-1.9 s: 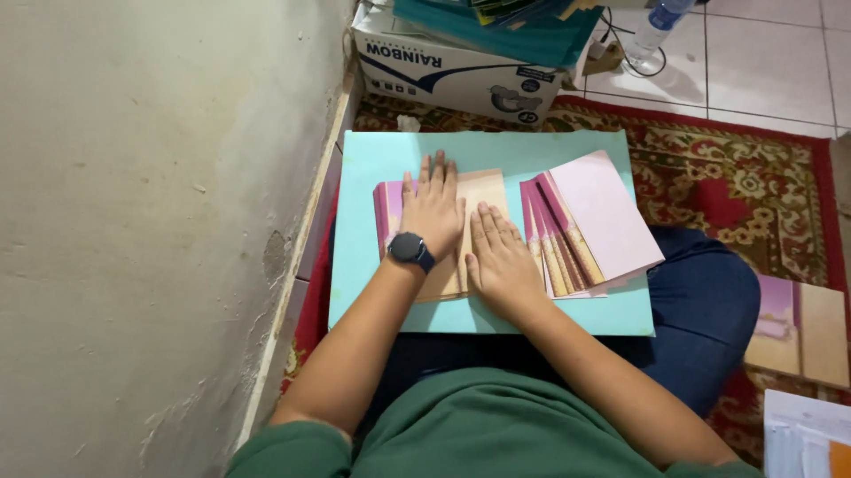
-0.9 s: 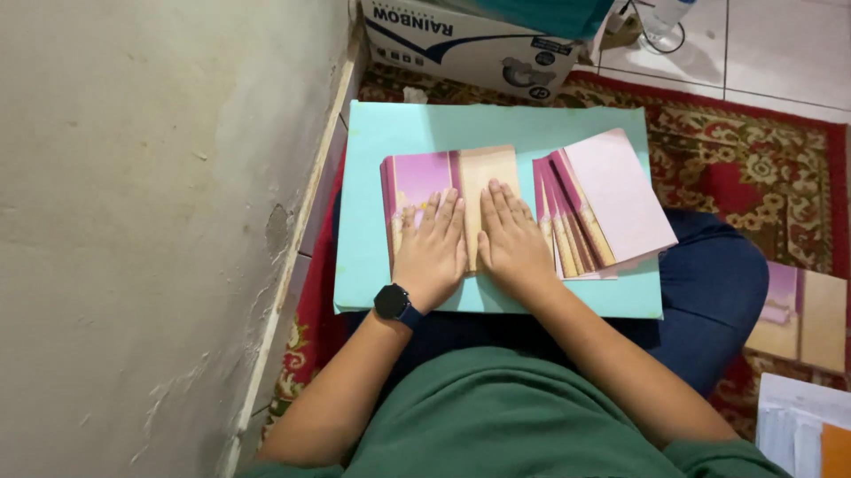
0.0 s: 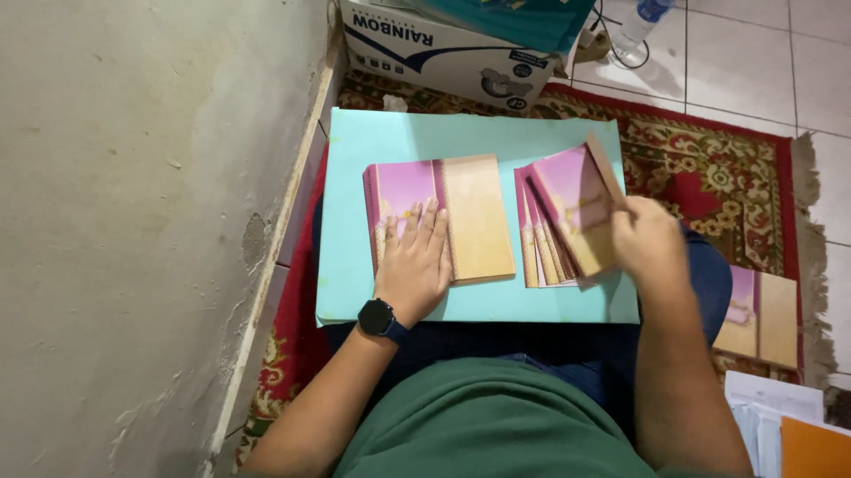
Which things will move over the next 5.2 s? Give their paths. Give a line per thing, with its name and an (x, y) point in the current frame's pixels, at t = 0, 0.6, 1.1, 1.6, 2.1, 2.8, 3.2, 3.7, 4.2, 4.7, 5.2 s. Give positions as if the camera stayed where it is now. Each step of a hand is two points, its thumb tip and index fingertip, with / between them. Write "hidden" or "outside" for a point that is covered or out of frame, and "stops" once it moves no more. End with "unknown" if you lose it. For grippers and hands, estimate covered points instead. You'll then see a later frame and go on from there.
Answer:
stack of open pink and tan cards: (443, 219) (443, 219) (443, 219) (443, 219) (443, 219) (443, 219) (443, 219) (443, 219) (443, 219) (381, 234) (428, 229)
pink and tan folded card: (580, 210) (484, 199) (444, 224) (441, 226) (441, 226) (441, 226) (441, 226) (441, 226) (441, 226) hidden hidden
left hand: (443, 252)/(446, 210) (382, 225)/(385, 191) (418, 245)/(395, 204) (432, 252)/(393, 204) (433, 250)/(394, 202) (423, 175)/(425, 149) (436, 174)/(437, 169) (443, 244)/(439, 205) (433, 234)/(431, 197) (340, 217)/(312, 205) (370, 220)/(365, 199)
right hand: (619, 215)/(618, 205) (538, 215)/(544, 188) (490, 239)/(512, 190) (474, 249)/(472, 222) (444, 251)/(439, 207) (452, 314)/(442, 241) (455, 294)/(447, 238) (459, 238)/(441, 201) (446, 276)/(445, 224) (433, 241)/(445, 204) (481, 232)/(488, 187)

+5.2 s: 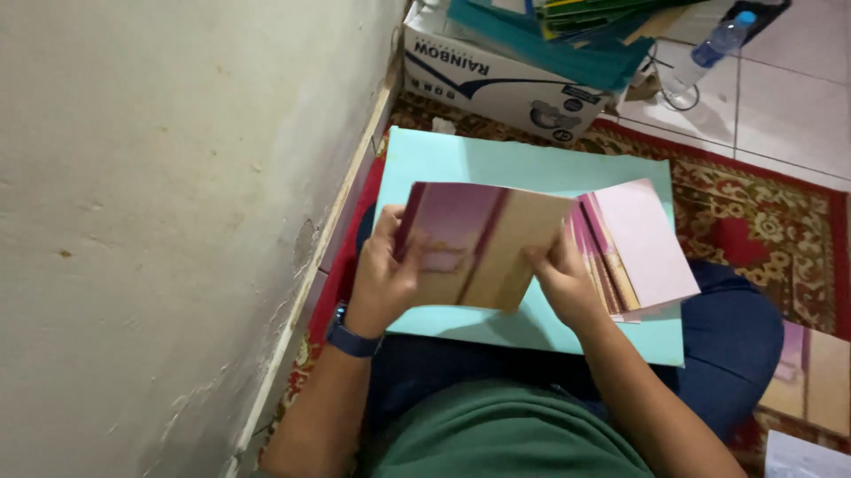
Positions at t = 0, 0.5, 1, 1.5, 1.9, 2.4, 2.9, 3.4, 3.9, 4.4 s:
stack of open pink and tan cards: (481, 247) (541, 245) (523, 238) (495, 236) stops
pink and tan folded card: (642, 246) (642, 246) (642, 246) (642, 246) (642, 246) (642, 246) (642, 246) (637, 238) (638, 246) (552, 209)
left hand: (434, 234)/(431, 214) (486, 242)/(481, 237) (468, 240)/(467, 232) (509, 271)/(506, 234) (507, 267)/(504, 229) (502, 237)/(498, 222) (503, 221)/(503, 184) (503, 221)/(503, 185) (455, 248)/(467, 223) (432, 239)/(426, 200)
right hand: (524, 255)/(534, 213) (589, 267)/(581, 241) (554, 263)/(553, 245) (533, 244)/(538, 235) (524, 265)/(524, 219) (513, 254)/(523, 221) (513, 257)/(521, 223) (599, 271)/(646, 240) (694, 249)/(703, 236) (599, 230)/(621, 195)

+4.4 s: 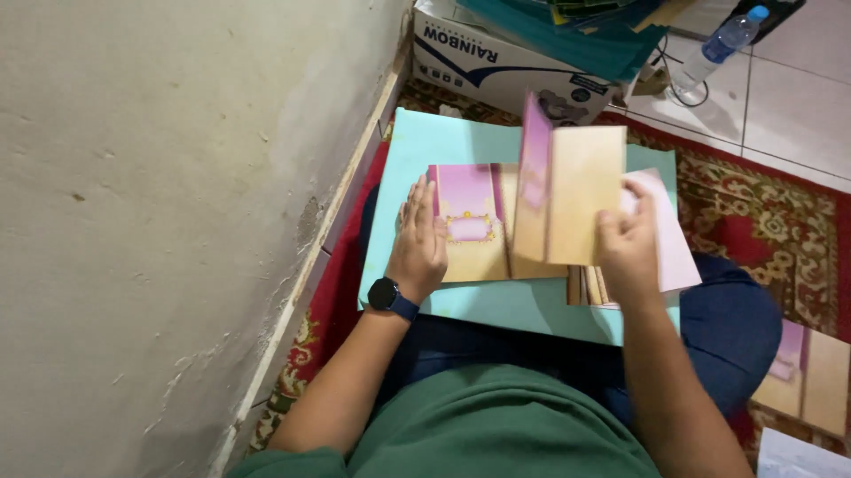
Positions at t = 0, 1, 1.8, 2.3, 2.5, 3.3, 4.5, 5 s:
pink and tan folded card: (558, 193) (502, 219) stops
left hand: (439, 220)/(435, 181) (467, 232)/(455, 196) (469, 238)/(453, 199) (468, 239)/(453, 201) (468, 237)/(453, 199) (500, 237)/(496, 203) (490, 232)/(482, 199) (484, 231)/(477, 196)
right hand: (605, 215)/(627, 181) (549, 235)/(566, 191) (536, 230)/(539, 210) (495, 222)/(498, 182) (499, 258)/(495, 215) (515, 231)/(526, 191) (522, 237)/(534, 198) (494, 206)/(495, 166)

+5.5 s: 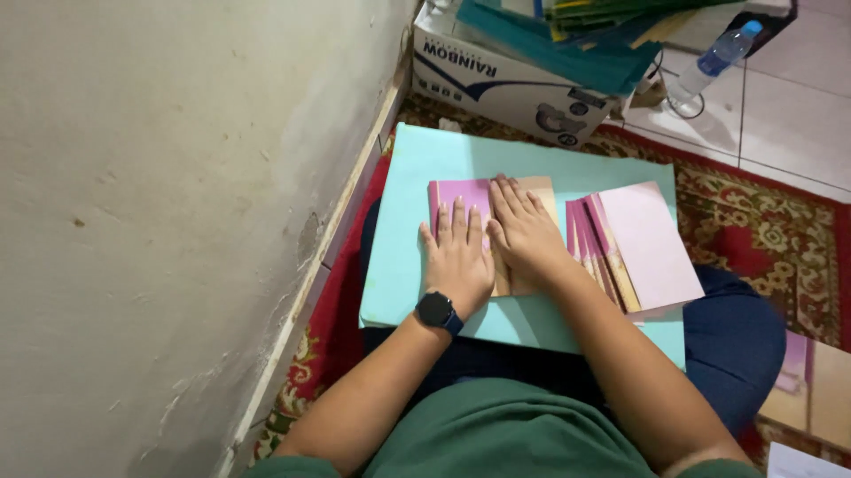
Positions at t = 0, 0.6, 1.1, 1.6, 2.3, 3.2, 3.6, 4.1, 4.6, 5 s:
pink and tan folded card: (646, 247) (646, 247) (646, 247) (646, 247) (642, 244) (548, 202) (510, 232) (504, 234) stops
left hand: (483, 250)/(475, 209) (509, 217)/(501, 180) (514, 261)/(512, 224) (515, 270)/(515, 231) (508, 243)/(504, 206) (442, 228)/(440, 195) (470, 239)/(452, 202) (481, 245)/(458, 208) (476, 247)/(459, 209) (480, 248)/(468, 210)
right hand: (489, 223)/(491, 183) (523, 241)/(537, 203) (524, 243)/(536, 205) (524, 243)/(535, 205) (605, 266)/(654, 237) (603, 224)/(611, 201) (555, 244)/(567, 209) (548, 246)/(563, 210) (549, 247)/(567, 213) (548, 253)/(572, 206)

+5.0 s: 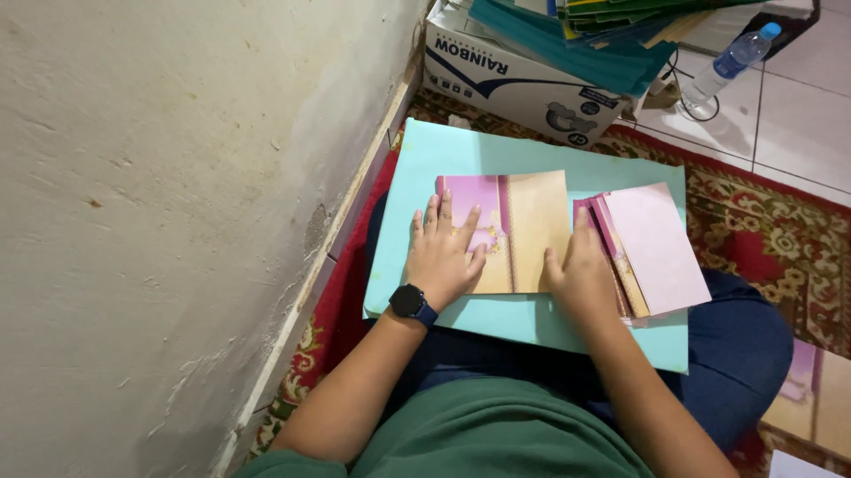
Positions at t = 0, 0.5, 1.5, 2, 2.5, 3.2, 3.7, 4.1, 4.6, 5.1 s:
pink and tan folded card: (654, 250) (654, 250) (654, 250) (654, 250) (654, 250) (654, 250) (647, 240) (656, 231) (514, 226) (509, 230)
left hand: (485, 247)/(475, 209) (483, 252)/(478, 214) (505, 207)/(503, 177) (512, 245)/(513, 209) (490, 248)/(494, 213) (490, 251)/(492, 217) (488, 249)/(491, 216) (480, 250)/(481, 215) (434, 226)/(433, 193) (473, 242)/(448, 204)
right hand: (553, 256)/(580, 209) (490, 234)/(497, 194) (523, 263)/(526, 222) (523, 259)/(527, 218) (520, 257)/(528, 216) (544, 271)/(540, 232) (620, 267)/(669, 239) (723, 262)/(714, 241) (568, 242)/(567, 231) (554, 246)/(554, 239)

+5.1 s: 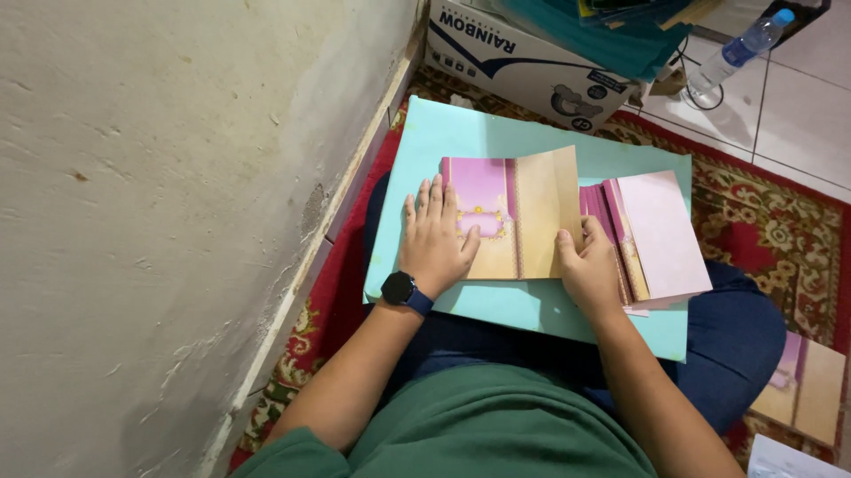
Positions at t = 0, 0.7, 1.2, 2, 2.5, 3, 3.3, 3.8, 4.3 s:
pink and tan folded card: (660, 236) (660, 236) (660, 236) (660, 236) (660, 236) (660, 236) (660, 236) (655, 234) (678, 169)
left hand: (476, 227)/(451, 187) (495, 243)/(453, 187) (495, 244)/(453, 186) (523, 199)/(522, 162) (521, 259)/(524, 217) (523, 241)/(522, 201) (522, 245)/(523, 205) (520, 243)/(523, 204) (459, 205)/(452, 174)
right hand: (559, 234)/(559, 226) (506, 225)/(497, 192) (510, 244)/(508, 197) (533, 232)/(544, 192) (533, 230)/(544, 190) (529, 234)/(539, 193) (591, 237)/(599, 205) (629, 259)/(672, 235) (749, 213)/(776, 188)

